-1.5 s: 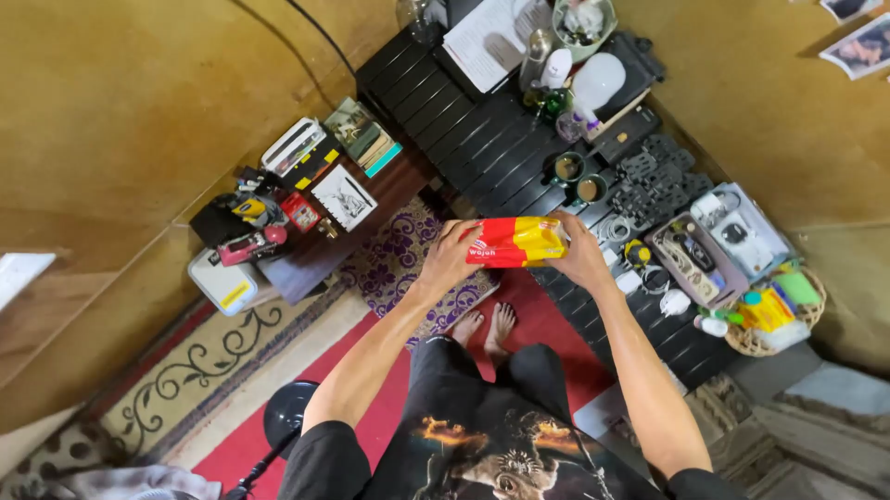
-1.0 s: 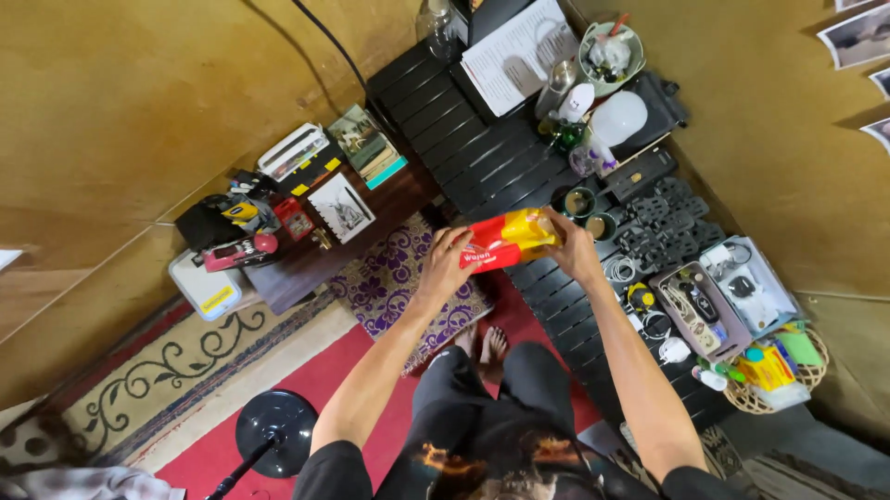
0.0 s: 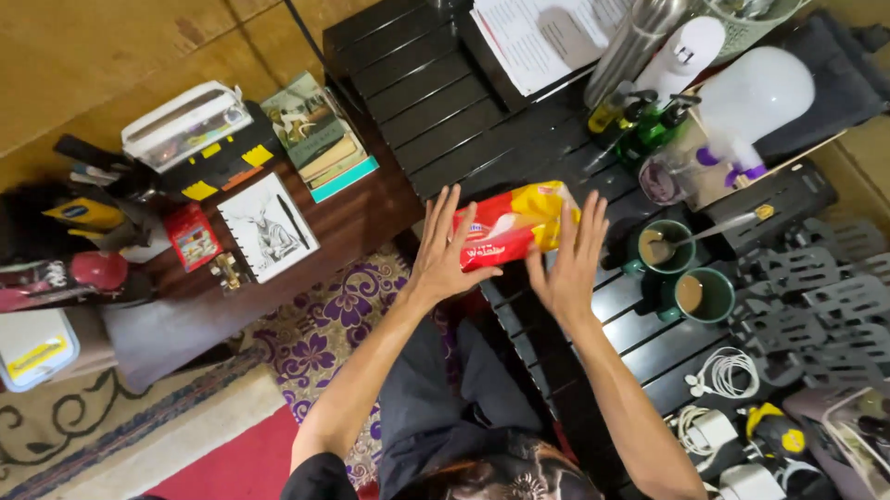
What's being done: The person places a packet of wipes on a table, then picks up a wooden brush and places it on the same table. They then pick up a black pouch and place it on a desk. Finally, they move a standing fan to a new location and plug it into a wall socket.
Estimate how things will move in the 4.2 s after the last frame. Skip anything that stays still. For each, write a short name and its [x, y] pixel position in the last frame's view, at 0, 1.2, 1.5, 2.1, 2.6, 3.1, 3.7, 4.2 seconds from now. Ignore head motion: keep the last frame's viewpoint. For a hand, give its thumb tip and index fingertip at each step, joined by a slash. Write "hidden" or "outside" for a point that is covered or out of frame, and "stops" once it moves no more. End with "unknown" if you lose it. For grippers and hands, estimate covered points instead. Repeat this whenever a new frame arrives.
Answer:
red and yellow packet of wipes: [515, 225] [546, 187] [542, 146] [543, 132] stops
left hand: [504, 272]/[476, 203] [489, 237]/[495, 174] [495, 200]/[487, 154] [492, 183]/[480, 136] [494, 182]/[480, 133] [492, 186]/[491, 148] [501, 183]/[501, 139] [480, 216]/[474, 173]
right hand: [533, 243]/[567, 200] [509, 246]/[572, 180] [520, 203]/[578, 159] [499, 202]/[541, 167] [503, 202]/[547, 167] [502, 199]/[535, 160] [502, 194]/[528, 152] [497, 225]/[519, 186]

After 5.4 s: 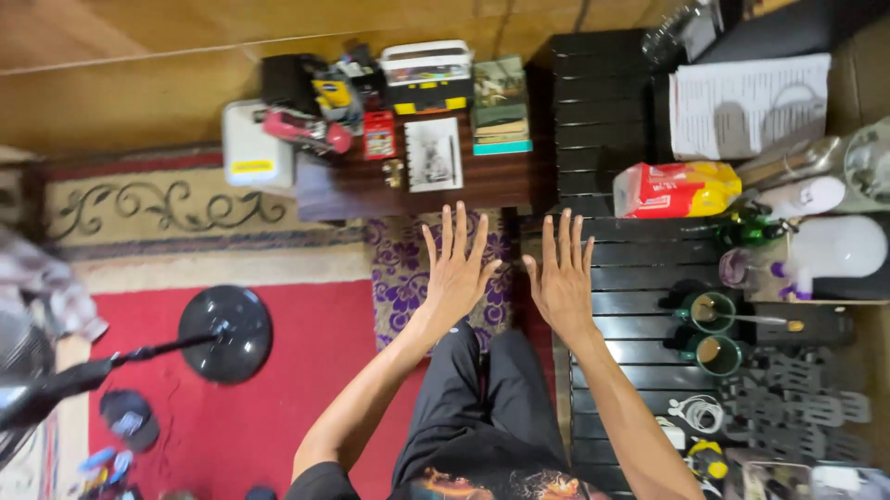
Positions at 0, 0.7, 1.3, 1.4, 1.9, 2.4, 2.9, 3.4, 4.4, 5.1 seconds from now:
left hand: [501, 260]/[487, 217] outside/[153, 496] outside outside outside outside outside outside outside outside
right hand: [525, 258]/[547, 218] [275, 456]/[248, 381] outside outside outside outside outside outside outside outside

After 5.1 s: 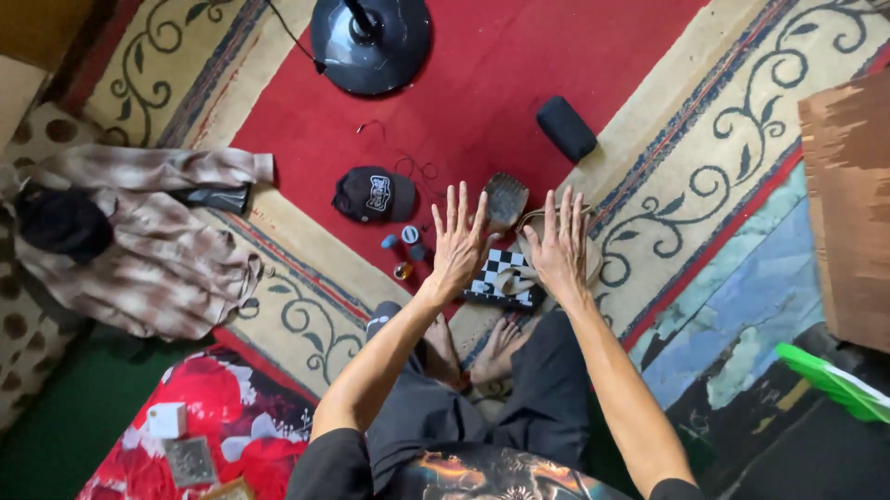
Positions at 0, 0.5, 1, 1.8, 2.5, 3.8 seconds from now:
ridged wooden brush block: [503, 200] [503, 200] [498, 202] [555, 172] outside outside
left hand: [500, 235]/[485, 194] [488, 220]/[483, 193] [487, 219]/[481, 201] [519, 227]/[516, 177] outside outside
right hand: [525, 226]/[549, 191] [500, 225]/[518, 209] [498, 226]/[517, 215] [543, 245]/[606, 201] outside outside

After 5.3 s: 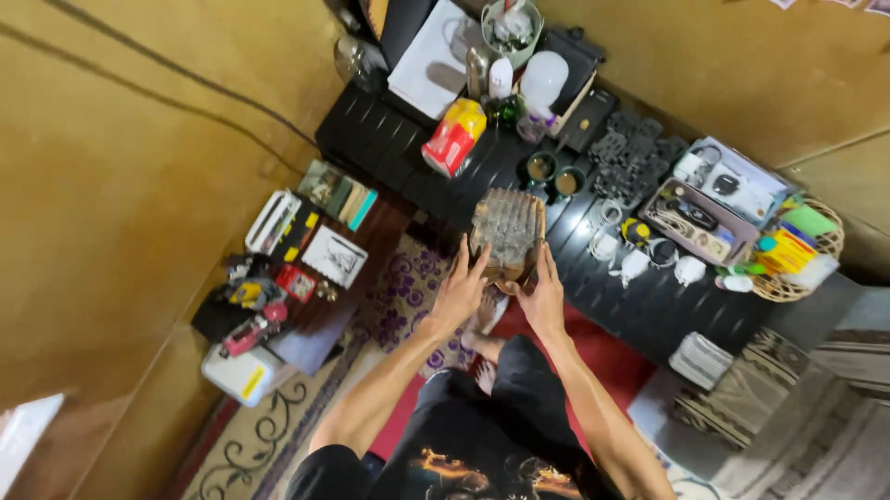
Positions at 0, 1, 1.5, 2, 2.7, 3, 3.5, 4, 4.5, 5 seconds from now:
ridged wooden brush block: [508, 236] [489, 181] [493, 170] [497, 167] [501, 160] [502, 159] [495, 156] stops
left hand: [485, 278]/[490, 243] [466, 208]/[476, 186] [468, 205]/[479, 191] [476, 204]/[484, 186] [480, 199]/[487, 178] [481, 198]/[486, 177] [493, 206]/[499, 182] [520, 215]/[533, 185] [602, 329]/[642, 308] outside
right hand: [508, 284]/[542, 242] [480, 210]/[511, 192] [483, 210]/[496, 194] [486, 205]/[497, 188] [488, 197]/[500, 181] [488, 198]/[502, 182] [496, 208]/[514, 193] [526, 216]/[555, 201] [605, 354]/[653, 358] outside

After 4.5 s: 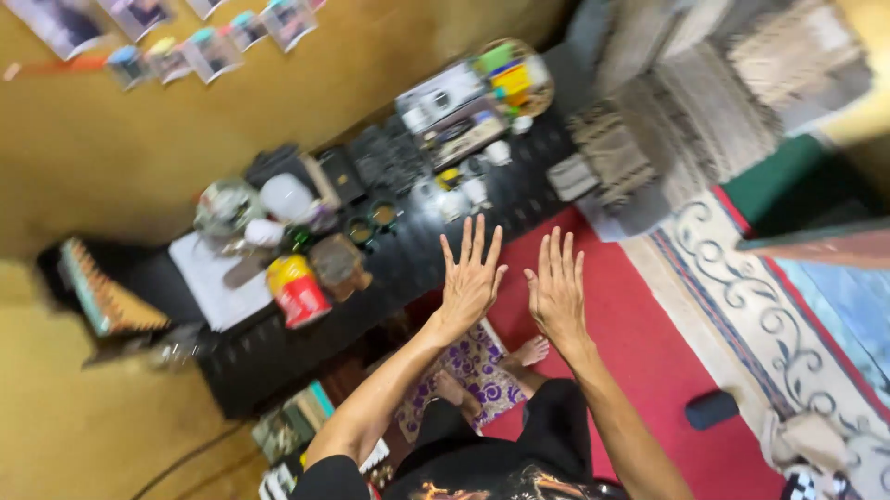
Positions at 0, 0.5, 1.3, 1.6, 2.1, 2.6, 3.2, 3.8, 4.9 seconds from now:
black zip pouch: [711, 408] [711, 408] [711, 408] [711, 408] [711, 408] [711, 408] [711, 408] [742, 440] outside
left hand: [506, 266]/[501, 229] [769, 292]/[802, 256] outside outside outside [877, 480]/outside [695, 381]/[706, 415] [752, 431]/[751, 446] outside
right hand: [527, 272]/[544, 238] [785, 304]/[833, 290] outside outside outside [819, 465]/outside [681, 389]/[696, 423] [729, 437]/[727, 452] outside

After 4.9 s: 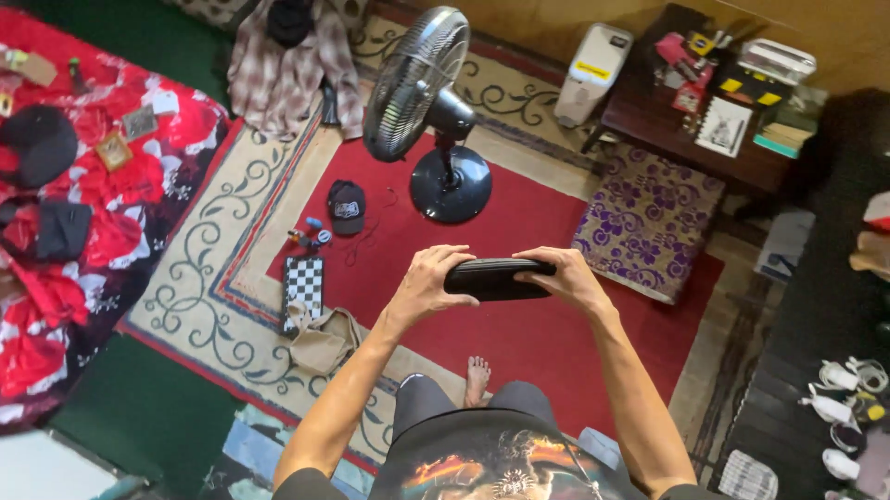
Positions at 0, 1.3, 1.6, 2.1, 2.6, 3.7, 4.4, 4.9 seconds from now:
black zip pouch: [498, 278] [699, 170] [754, 160] [764, 131] [730, 101] [648, 107] stops
left hand: [479, 305]/[476, 259] [665, 168]/[688, 149] [721, 156]/[742, 138] [734, 126]/[754, 111] [701, 100]/[720, 82] [627, 113]/[637, 93] [632, 108]/[631, 81] [632, 111]/[630, 83]
right hand: [517, 281]/[512, 259] [713, 194]/[727, 164] [777, 188]/[782, 153] [787, 156]/[790, 126] [755, 117]/[749, 95] [656, 118]/[671, 101] [658, 114]/[677, 101] [648, 117]/[678, 97]

